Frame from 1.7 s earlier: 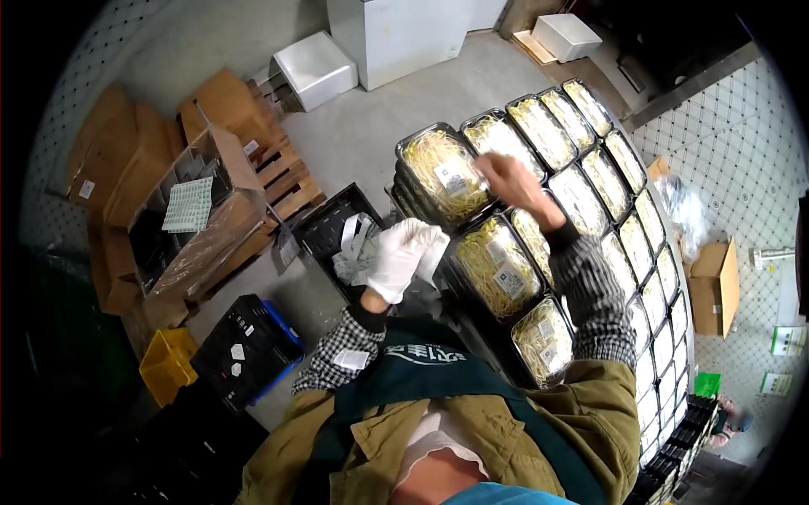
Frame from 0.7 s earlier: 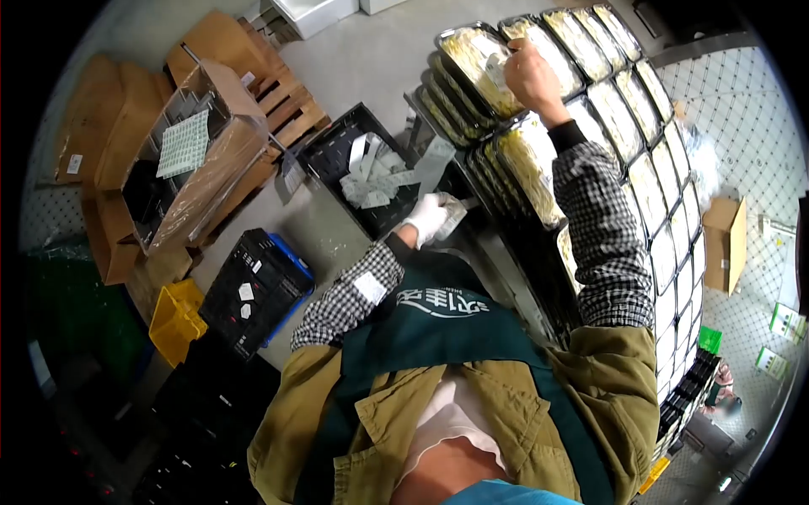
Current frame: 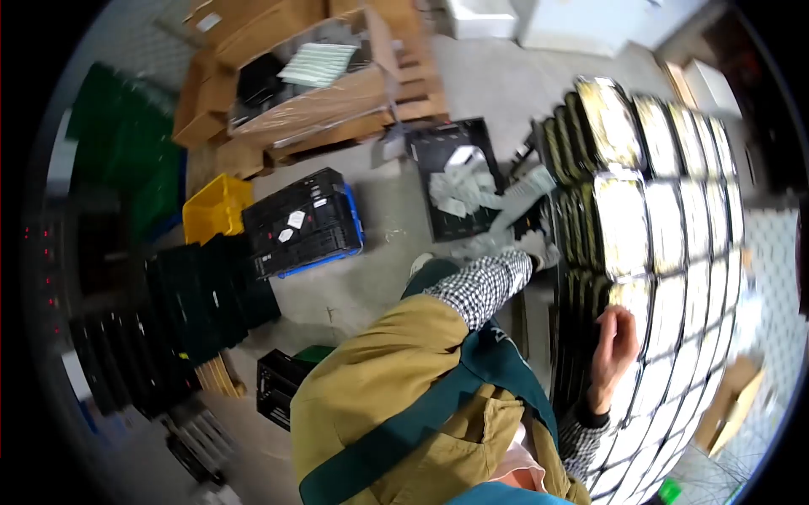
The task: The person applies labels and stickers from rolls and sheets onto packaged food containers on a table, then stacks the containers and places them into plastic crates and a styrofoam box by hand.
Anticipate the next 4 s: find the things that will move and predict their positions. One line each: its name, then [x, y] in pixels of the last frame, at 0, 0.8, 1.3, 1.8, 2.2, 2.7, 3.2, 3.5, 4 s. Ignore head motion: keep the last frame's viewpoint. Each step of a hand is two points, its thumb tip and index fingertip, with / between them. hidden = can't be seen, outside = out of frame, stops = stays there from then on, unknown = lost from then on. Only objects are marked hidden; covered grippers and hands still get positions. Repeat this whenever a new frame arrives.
sheet of green oval stickers: [317, 64] [316, 59] [349, 9] [419, 87] [506, 261] [533, 370] [537, 426] [555, 448] [570, 490]
white label backing strip: [516, 206] [388, 73] [388, 73] hidden hidden hidden hidden hidden hidden
left hand: [544, 250]/[536, 239] [310, 78]/[305, 87] [321, 31]/[322, 28] [376, 48]/[396, 30] [496, 169]/[487, 171] [561, 306]/[564, 300] [591, 376]/[592, 372] [613, 432]/[610, 432] [617, 488]/[618, 485]
right hand: [610, 314]/[608, 310] [404, 137]/[407, 140] [389, 33]/[389, 15] [504, 100]/[518, 100] [575, 324]/[569, 326] [561, 417]/[603, 421] [544, 473]/[550, 479] outside outside

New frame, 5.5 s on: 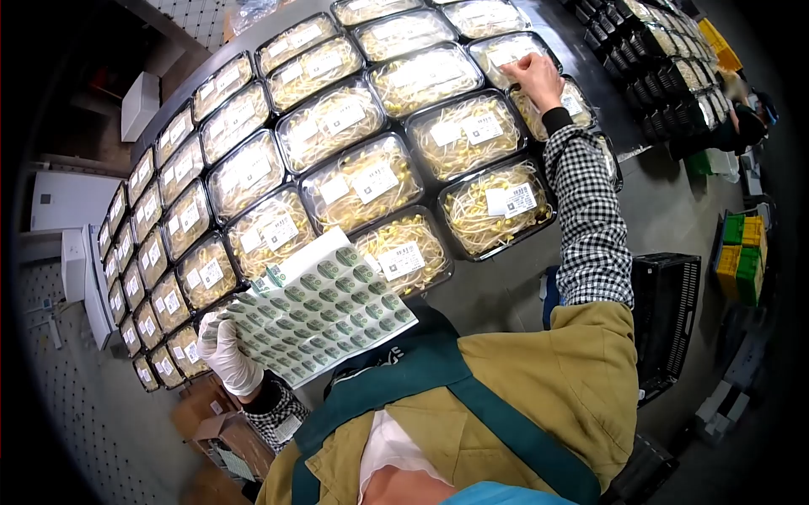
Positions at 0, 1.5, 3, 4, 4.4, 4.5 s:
sheet of green oval stickers: [319, 308] [278, 345] [359, 367] [412, 386] [398, 368] [394, 369]
left hand: [227, 314]/[229, 325] [195, 347]/[197, 346] [286, 422]/[288, 420] [350, 353]/[354, 356] [321, 362]/[323, 356] [320, 365]/[323, 360]
right hand: [507, 67]/[519, 68] [498, 224]/[510, 224] [461, 204]/[446, 192] [433, 344]/[419, 349] [488, 229]/[499, 198] [495, 220]/[500, 194]

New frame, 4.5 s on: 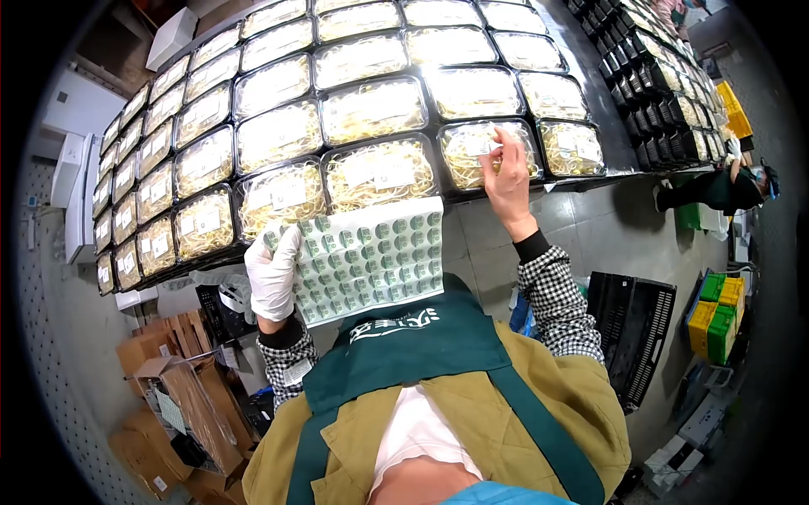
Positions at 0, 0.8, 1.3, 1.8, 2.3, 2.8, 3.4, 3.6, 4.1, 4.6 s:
sheet of green oval stickers: [368, 259] [367, 213] [406, 160] [404, 135] [396, 156] [382, 131] [385, 112] [383, 121] [389, 122] [404, 113]
left hand: [294, 233]/[298, 230] [272, 195]/[279, 189] [312, 148]/[311, 138] [344, 109]/[345, 109] [318, 113]/[328, 126] [297, 114]/[290, 120] [307, 102]/[299, 109] [305, 111]/[299, 117] [312, 108]/[308, 113] [371, 85]/[370, 85]
right hand: [491, 154]/[499, 127] [530, 53]/[535, 57] [509, 18]/[513, 20] [417, 54]/[403, 44] [383, 68]/[374, 61] outside outside outside [432, 8]/[435, 12] [374, 41]/[374, 39]

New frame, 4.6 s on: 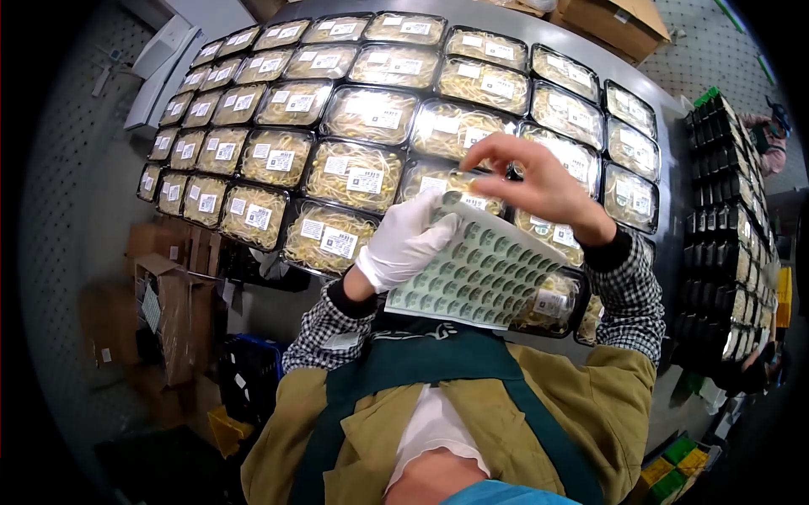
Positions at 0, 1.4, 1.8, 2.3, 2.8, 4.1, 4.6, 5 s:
sheet of green oval stickers: [470, 263] [407, 264] [387, 242] [283, 284] [238, 321] [264, 246] [258, 222] [277, 229]
left hand: [454, 218]/[455, 209] [327, 236]/[323, 235] [310, 223]/[308, 213] [224, 263]/[226, 263] [210, 276]/[209, 277] [222, 209]/[223, 199] [235, 188]/[241, 188] [243, 181]/[249, 187]
right hand: [480, 173]/[482, 165] [548, 81]/[563, 68] [502, 92]/[499, 88] [354, 243]/[362, 247] [278, 320]/[265, 313] [454, 143]/[465, 148] [287, 177]/[289, 160] [327, 140]/[322, 130]

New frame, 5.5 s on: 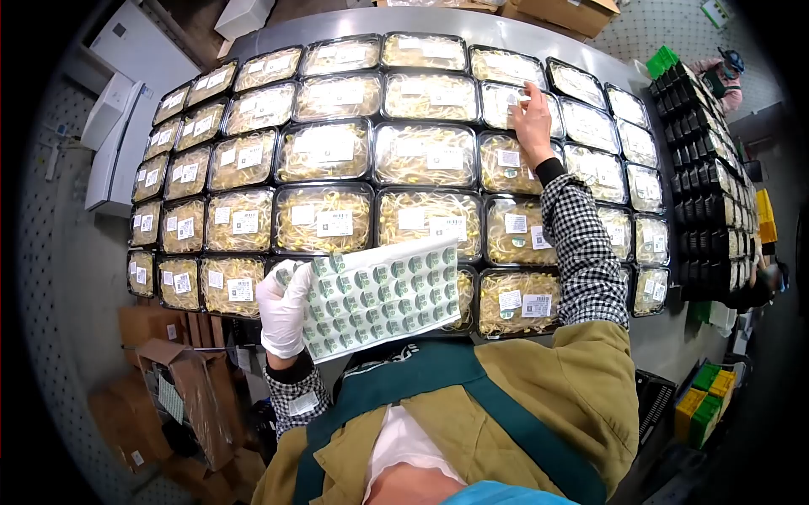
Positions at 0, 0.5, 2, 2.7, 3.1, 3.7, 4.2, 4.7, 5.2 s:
sheet of green oval stickers: [379, 298] [366, 288] [267, 349] [254, 337] [264, 342] [286, 342] [283, 382] [258, 380] [241, 372]
left hand: [306, 270]/[311, 275] [289, 271]/[294, 285] [223, 300]/[239, 311] [207, 315]/[207, 308] [219, 313]/[219, 303] [254, 321]/[255, 303] [268, 360]/[267, 354] [229, 358]/[229, 341] [206, 345]/[205, 339]
right hand: [518, 103]/[528, 82] [502, 69]/[511, 55] [246, 313]/[236, 309] [435, 94]/[443, 72] [413, 162]/[425, 140] [417, 238]/[427, 239] [312, 343]/[318, 340] [416, 315]/[423, 319] [285, 367]/[291, 370]

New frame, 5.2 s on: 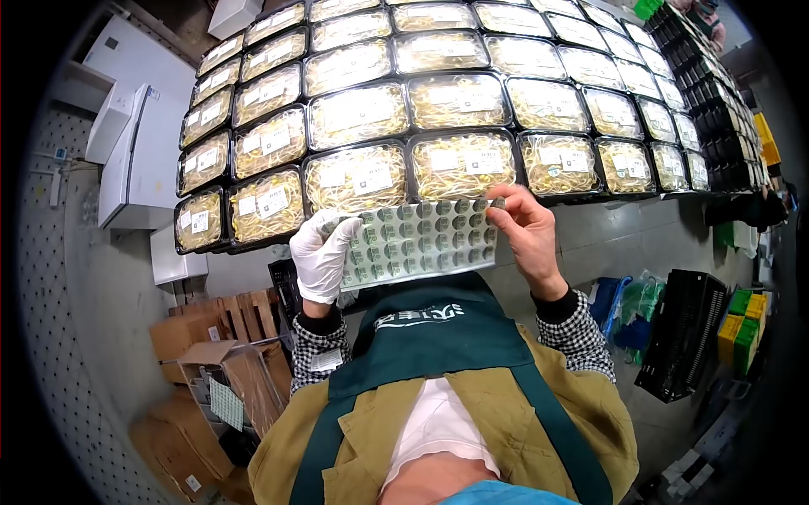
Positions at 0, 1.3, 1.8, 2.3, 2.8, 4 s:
sheet of green oval stickers: [418, 242] [338, 247] [323, 213] [332, 201] [337, 187] [321, 143]
left hand: [356, 223]/[351, 218] [280, 232]/[276, 232] [269, 207]/[264, 198] [286, 184]/[283, 186] [279, 181]/[274, 182] [250, 154]/[254, 153]
right hand: [488, 210]/[494, 213] [458, 121]/[465, 118] [398, 129]/[398, 123] [349, 150]/[315, 125] [425, 49]/[433, 22] outside

